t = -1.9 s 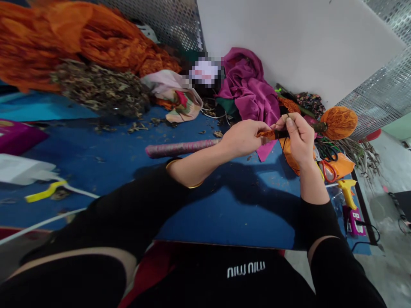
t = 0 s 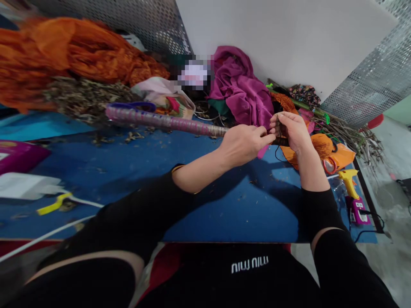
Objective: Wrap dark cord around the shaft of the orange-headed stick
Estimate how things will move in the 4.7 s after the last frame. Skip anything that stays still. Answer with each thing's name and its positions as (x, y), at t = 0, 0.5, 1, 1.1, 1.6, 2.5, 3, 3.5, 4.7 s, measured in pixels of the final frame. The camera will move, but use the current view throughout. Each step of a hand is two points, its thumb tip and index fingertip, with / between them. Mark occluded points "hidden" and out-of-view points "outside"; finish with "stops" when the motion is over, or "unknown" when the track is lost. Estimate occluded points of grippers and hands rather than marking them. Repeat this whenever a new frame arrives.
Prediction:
orange-headed stick with purple handle: (263, 138) (245, 115) (255, 120) (255, 118) (253, 108) (255, 117) (256, 118) (258, 129) (261, 136)
dark cord: (279, 139) (311, 110) (305, 124) (297, 120) (267, 129) (270, 140) (273, 141) (278, 134) (276, 140)
left hand: (262, 138)/(270, 138) (245, 118)/(256, 112) (254, 125)/(262, 116) (257, 123)/(265, 114) (255, 114)/(262, 106) (259, 122)/(264, 117) (258, 123)/(263, 120) (262, 132)/(266, 130) (262, 139)/(270, 132)
right hand: (274, 113)/(272, 120) (324, 106)/(324, 115) (302, 113)/(299, 113) (296, 111)/(296, 118) (272, 119)/(267, 130) (272, 124)/(266, 137) (278, 123)/(272, 134) (287, 109)/(277, 120) (277, 106)/(275, 122)

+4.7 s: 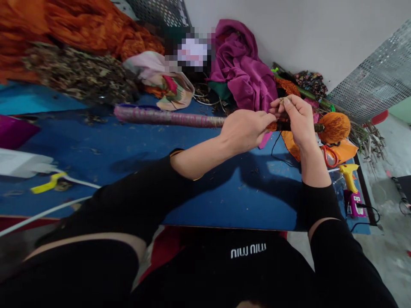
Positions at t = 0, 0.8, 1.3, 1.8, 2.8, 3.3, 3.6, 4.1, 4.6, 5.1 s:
orange-headed stick with purple handle: (265, 125) (251, 110) (255, 98) (262, 109) (262, 115) (263, 123) (263, 125) (261, 125) (261, 124) (258, 118)
dark cord: (280, 130) (283, 113) (271, 107) (279, 119) (280, 123) (282, 125) (279, 126) (279, 128) (281, 126) (300, 101)
left hand: (265, 128)/(274, 122) (252, 114)/(260, 111) (261, 103)/(265, 96) (268, 118)/(273, 110) (266, 122)/(268, 121) (267, 129)/(271, 127) (267, 131)/(270, 128) (261, 128)/(269, 121) (264, 128)/(272, 114) (260, 121)/(269, 115)
right hand: (284, 92)/(280, 110) (333, 98)/(332, 111) (265, 108)/(268, 120) (293, 97)/(284, 114) (288, 100)/(280, 111) (291, 93)/(282, 106) (284, 91)/(281, 106) (278, 91)/(280, 111) (282, 91)/(284, 108) (308, 93)/(307, 106)

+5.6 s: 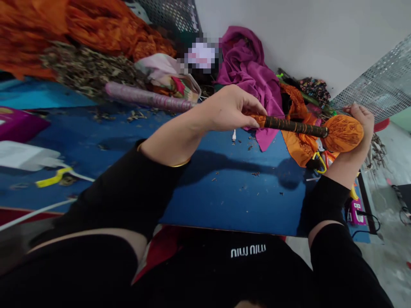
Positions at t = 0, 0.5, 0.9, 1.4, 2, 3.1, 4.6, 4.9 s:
orange-headed stick with purple handle: (256, 121) (261, 105) (262, 106) (266, 114) (264, 117) (264, 126) (259, 111) (261, 104)
dark cord: (315, 118) (279, 121) (279, 110) (283, 118) (283, 119) (287, 131) hidden (281, 108)
left hand: (256, 124)/(267, 119) (264, 110)/(270, 103) (267, 114)/(273, 109) (270, 118)/(278, 112) (269, 121)/(274, 117) (265, 129)/(273, 120) (260, 115)/(267, 109) (265, 108)/(270, 98)
right hand: (348, 106)/(344, 112) (288, 107)/(280, 107) (294, 111)/(284, 123) (294, 107)/(288, 127) (296, 106)/(285, 120) (289, 96)/(282, 110) unknown

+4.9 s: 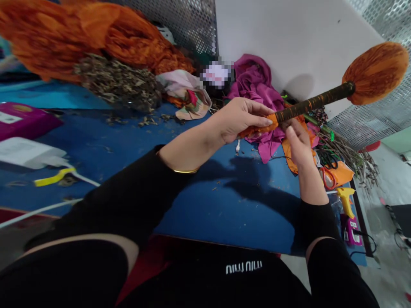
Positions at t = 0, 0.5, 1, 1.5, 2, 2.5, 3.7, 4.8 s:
orange-headed stick with purple handle: (267, 121) (269, 129) (271, 134) (270, 141) (269, 143) (268, 144) (269, 144) (264, 126)
dark cord: (284, 127) (288, 131) (290, 139) (293, 145) (291, 146) (290, 147) (289, 148) (298, 133)
left hand: (271, 126)/(276, 118) (273, 133)/(279, 129) (274, 139)/(278, 130) (272, 147)/(279, 143) (271, 147)/(277, 145) (271, 148)/(276, 148) (268, 146)/(276, 136) (266, 130)/(274, 124)
right hand: (288, 127)/(279, 124) (301, 129)/(289, 138) (297, 126)/(291, 141) (298, 125)/(289, 134) (293, 123)/(284, 131) (295, 124)/(283, 133) (284, 122)/(280, 132) (306, 126)/(305, 130)

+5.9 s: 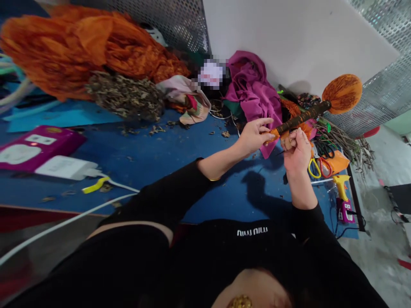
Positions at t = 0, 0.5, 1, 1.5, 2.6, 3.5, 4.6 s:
orange-headed stick with purple handle: (272, 134) (272, 135) (271, 137) (261, 141) (260, 138) (256, 136) (256, 150)
dark cord: (289, 133) (288, 135) (284, 135) (275, 138) (276, 136) (274, 136) (274, 139)
left hand: (276, 138)/(275, 121) (273, 140)/(278, 122) (279, 144)/(277, 134) (265, 149)/(261, 149) (258, 144)/(262, 132) (255, 140)/(260, 132) (257, 152)/(258, 145)
right hand: (301, 125)/(293, 138) (294, 123)/(291, 132) (289, 126)/(285, 132) (278, 130)/(278, 139) (281, 128)/(281, 139) (280, 132)/(272, 142) (273, 128)/(270, 130)

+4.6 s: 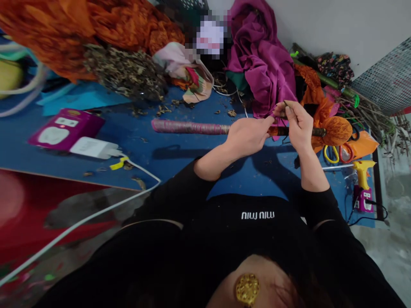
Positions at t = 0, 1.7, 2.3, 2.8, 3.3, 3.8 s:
orange-headed stick with purple handle: (265, 131) (258, 110) (259, 108) (264, 112) (265, 118) (265, 123)
dark cord: (284, 118) (297, 119) (273, 116) (279, 118) (285, 119) (284, 124)
left hand: (266, 134)/(268, 125) (257, 115)/(264, 105) (259, 113)/(265, 103) (261, 116)/(266, 107) (265, 123)/(269, 115) (263, 126)/(269, 119)
right hand: (283, 103)/(280, 106) (306, 109)/(304, 114) (277, 120)/(272, 131) (281, 119)/(275, 133) (291, 111)/(282, 120) (292, 106)/(284, 115)

